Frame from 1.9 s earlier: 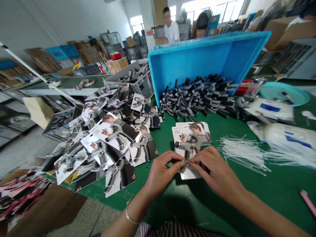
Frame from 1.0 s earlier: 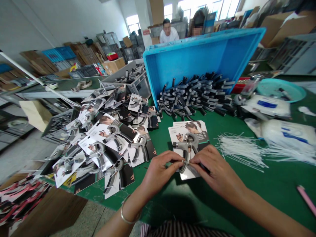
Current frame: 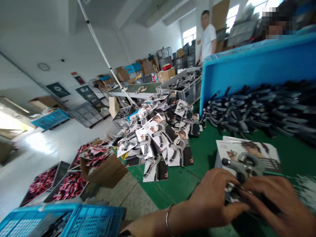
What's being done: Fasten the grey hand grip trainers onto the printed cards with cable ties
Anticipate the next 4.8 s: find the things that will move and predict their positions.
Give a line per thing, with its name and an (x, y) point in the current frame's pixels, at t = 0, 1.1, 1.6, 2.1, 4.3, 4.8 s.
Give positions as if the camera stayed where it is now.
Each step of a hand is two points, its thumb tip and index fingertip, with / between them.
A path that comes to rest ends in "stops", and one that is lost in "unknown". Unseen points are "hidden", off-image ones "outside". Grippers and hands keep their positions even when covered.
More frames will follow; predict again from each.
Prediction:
printed backing card: hidden (256, 174) (241, 165) (222, 174) hidden (217, 169)
left hand: (244, 204)/(239, 183) (223, 164)/(217, 151) (218, 164)/(214, 156) (195, 165)/(197, 167) unknown

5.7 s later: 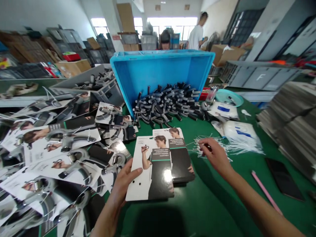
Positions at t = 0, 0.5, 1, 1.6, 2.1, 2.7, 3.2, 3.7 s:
printed backing card: (151, 168) (159, 159) (161, 159) (161, 160) (162, 164) (160, 169) stops
white cable tie: hidden hidden hidden (209, 134) (207, 133) (147, 146) (147, 145) (144, 153)
left hand: (145, 166)/(143, 155) (147, 177)/(145, 169) (145, 168)/(145, 163) (142, 168)/(143, 165) (141, 163)/(142, 161) (131, 154)/(139, 154) (143, 160)/(141, 152) (144, 177)/(145, 177)
right hand: (200, 146)/(198, 145) (206, 147)/(206, 150) (204, 148)/(205, 151) (210, 138)/(211, 139) (208, 134)/(207, 131) (145, 144)/(143, 145) (144, 146)/(142, 149) (145, 151)/(144, 153)

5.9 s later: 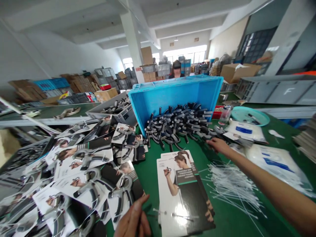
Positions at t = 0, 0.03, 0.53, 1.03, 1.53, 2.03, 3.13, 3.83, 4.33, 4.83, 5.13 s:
printed backing card: (182, 194) (182, 194) (182, 194) (182, 194) (182, 194) (182, 194) (182, 194) (182, 194) (182, 194) (176, 192) (175, 195)
white cable tie: (175, 215) (175, 215) (175, 215) (175, 215) (175, 215) hidden hidden hidden (170, 216) (176, 208) (174, 220)
grey hand grip trainer: (206, 137) (207, 139) (175, 177) (178, 195) (184, 198) (182, 197) (179, 192) (178, 189) (174, 192) (177, 187) (175, 188)
right hand: (206, 139)/(208, 144) (209, 139)/(210, 146) (195, 184)/(189, 198) (192, 209)/(188, 206) (184, 185)/(183, 189) (182, 196)/(184, 202) (186, 185)/(180, 176) (178, 214)/(179, 221) (179, 229)/(173, 225) (190, 212)/(187, 213) (182, 217)/(182, 220)

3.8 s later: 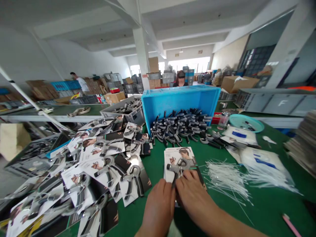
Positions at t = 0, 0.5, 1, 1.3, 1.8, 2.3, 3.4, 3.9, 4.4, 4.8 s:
printed backing card: (182, 175) (182, 175) (178, 172) (177, 172) (177, 173) (177, 174) (177, 173) (169, 164) hidden hidden
white cable tie: hidden (174, 185) (177, 182) (176, 188) (178, 183) (180, 183) (180, 180) (165, 172) hidden hidden
grey hand grip trainer: (180, 170) (177, 169) (179, 168) (177, 168) (178, 168) (179, 168) (179, 167) (168, 161) hidden hidden
left hand: (171, 189)/(173, 192) (171, 188)/(173, 188) (175, 184)/(178, 182) (175, 184)/(178, 183) (176, 185)/(178, 185) (178, 185)/(180, 186) (181, 186)/(179, 182) (158, 175)/(158, 167) (118, 120)/(118, 122) (172, 172)/(167, 163)
right hand: (179, 186)/(180, 191) (180, 190)/(176, 189) (188, 185)/(186, 187) (182, 186)/(182, 188) (182, 182)/(184, 186) (185, 182)/(185, 186) (182, 181)/(182, 181) (206, 168)/(202, 167) (230, 186)/(229, 188) (219, 182)/(221, 185)

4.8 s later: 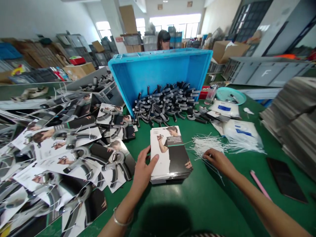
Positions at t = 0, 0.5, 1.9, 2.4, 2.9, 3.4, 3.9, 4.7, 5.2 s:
printed backing card: (170, 152) (152, 161) (145, 164) (147, 162) (149, 160) (151, 158) (153, 154) (149, 172) (151, 170)
white cable tie: (213, 169) (206, 130) (146, 154) (143, 158) (142, 156) hidden hidden hidden hidden
white cable tie: hidden hidden hidden hidden hidden hidden hidden (183, 128) (156, 139)
left hand: (158, 155)/(152, 146) (141, 162)/(138, 156) (138, 167)/(141, 163) unknown
right hand: (204, 156)/(205, 158) (197, 139)/(197, 139) (145, 156)/(145, 157) (148, 155)/(143, 159) (143, 157)/(143, 159) (189, 148)/(189, 148) (188, 146)/(189, 147) (182, 126)/(182, 128) (146, 142)/(146, 142)

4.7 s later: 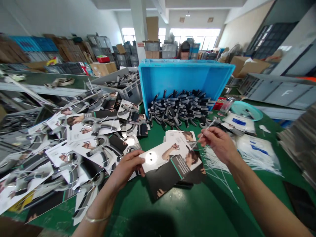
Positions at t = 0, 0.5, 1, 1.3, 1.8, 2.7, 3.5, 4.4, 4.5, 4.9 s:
printed backing card: (170, 168) (172, 168) (173, 169) (172, 169) (172, 170) (173, 170) (172, 172) (183, 160) stops
white cable tie: (202, 134) (174, 139) (175, 143) (174, 146) (163, 151) (158, 151) (158, 150) (184, 168) stops
grey hand grip trainer: hidden hidden hidden hidden hidden hidden hidden (216, 123) (216, 123) (184, 138)
left hand: (149, 158)/(151, 156) (154, 156)/(156, 154) (147, 149)/(155, 150) (148, 149)/(156, 150) (148, 151)/(156, 151) (156, 163)/(160, 159) (157, 154)/(155, 148) (166, 164)/(163, 155) (159, 159)/(157, 153) (171, 146)/(168, 130)
right hand: (206, 132)/(204, 133) (170, 140)/(168, 140) (170, 144)/(167, 142) (169, 147)/(165, 145) (163, 152)/(160, 151) (160, 151)/(159, 153) (164, 154)/(162, 155) (215, 126)/(220, 129) (218, 125)/(221, 127) (203, 140)/(198, 143)

